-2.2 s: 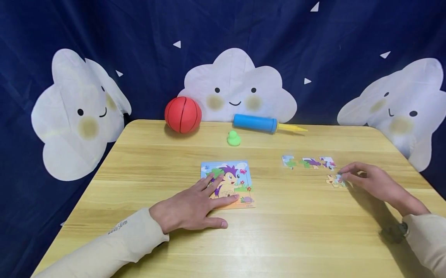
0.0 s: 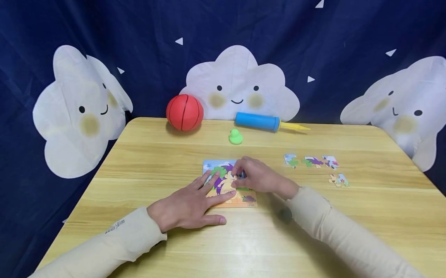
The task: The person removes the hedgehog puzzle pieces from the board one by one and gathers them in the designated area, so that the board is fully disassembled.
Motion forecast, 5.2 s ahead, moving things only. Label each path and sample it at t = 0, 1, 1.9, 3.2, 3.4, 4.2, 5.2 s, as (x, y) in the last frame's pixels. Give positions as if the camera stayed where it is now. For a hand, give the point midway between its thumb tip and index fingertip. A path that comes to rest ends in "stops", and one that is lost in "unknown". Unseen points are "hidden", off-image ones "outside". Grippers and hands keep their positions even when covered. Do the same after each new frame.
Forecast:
beige hedgehog torso puzzle piece: (228, 181) (229, 179) (243, 171) (317, 179) (318, 179) (320, 180) hidden
right hand: (231, 181) (232, 177) (249, 166) (321, 176) (321, 177) (322, 177) (282, 167)

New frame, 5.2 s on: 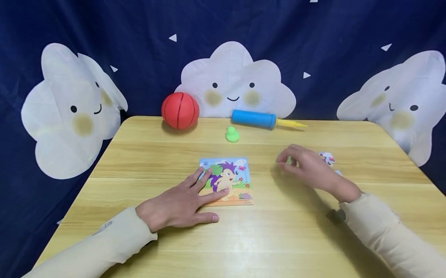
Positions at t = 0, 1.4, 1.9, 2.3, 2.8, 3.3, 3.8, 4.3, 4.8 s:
puzzle piece with purple spines and sky: (210, 180) (210, 180) (210, 180) (214, 176) (240, 168) (279, 163) (294, 171) (295, 176) (295, 176)
left hand: (221, 206) (209, 207) unknown
right hand: (278, 164) (218, 181) (218, 180) (222, 176) (247, 169) (288, 166) (302, 173) (303, 179) (303, 178)

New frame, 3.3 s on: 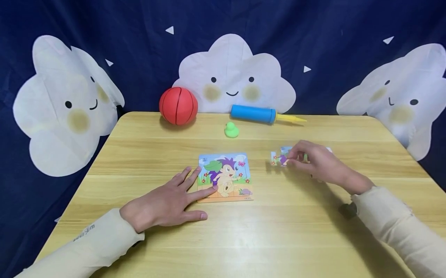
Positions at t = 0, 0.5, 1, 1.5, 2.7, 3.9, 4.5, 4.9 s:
puzzle piece with purple spines and sky: (279, 159) (295, 167) (296, 172) (295, 172) hidden (296, 172) stops
right hand: (289, 162) (303, 169) (304, 175) (304, 174) (257, 180) (243, 189) (244, 186) (250, 184)

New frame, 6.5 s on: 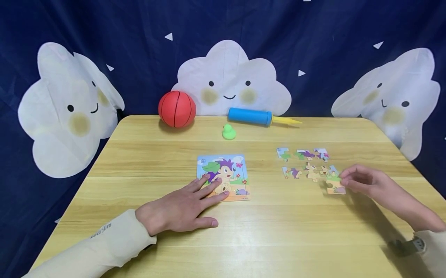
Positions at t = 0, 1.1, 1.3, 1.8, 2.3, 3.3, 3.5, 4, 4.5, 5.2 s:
corner puzzle piece with lilac stone: (335, 185) (342, 192) stops
right hand: (343, 181) (344, 188) (344, 189) (344, 189) (345, 186) (246, 183) (232, 188) (226, 191) (227, 191) (232, 188)

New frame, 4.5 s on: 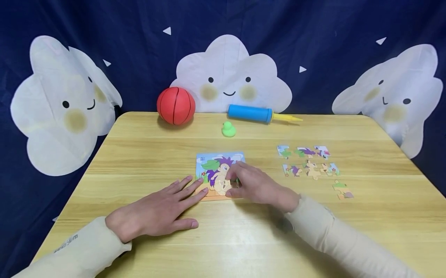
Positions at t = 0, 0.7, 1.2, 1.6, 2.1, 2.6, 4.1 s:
beige hedgehog feet puzzle piece: (222, 188) (225, 185) (258, 184) (295, 178) (322, 181) (320, 189) (319, 193)
right hand: (227, 189) (232, 186) (266, 180) (301, 173) (330, 179) (329, 187) (326, 189)

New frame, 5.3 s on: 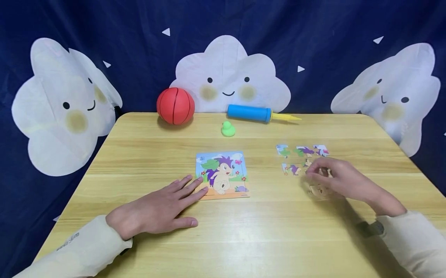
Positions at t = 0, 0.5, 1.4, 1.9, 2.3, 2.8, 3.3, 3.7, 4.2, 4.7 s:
corner puzzle piece with red mushrooms: hidden hidden (205, 189) (205, 188) (206, 186) (233, 178) (277, 178) (295, 184) (296, 190) hidden
right hand: (308, 177) (256, 177) (210, 188) (210, 187) (210, 184) (238, 176) (282, 176) (301, 182) (300, 189) unknown

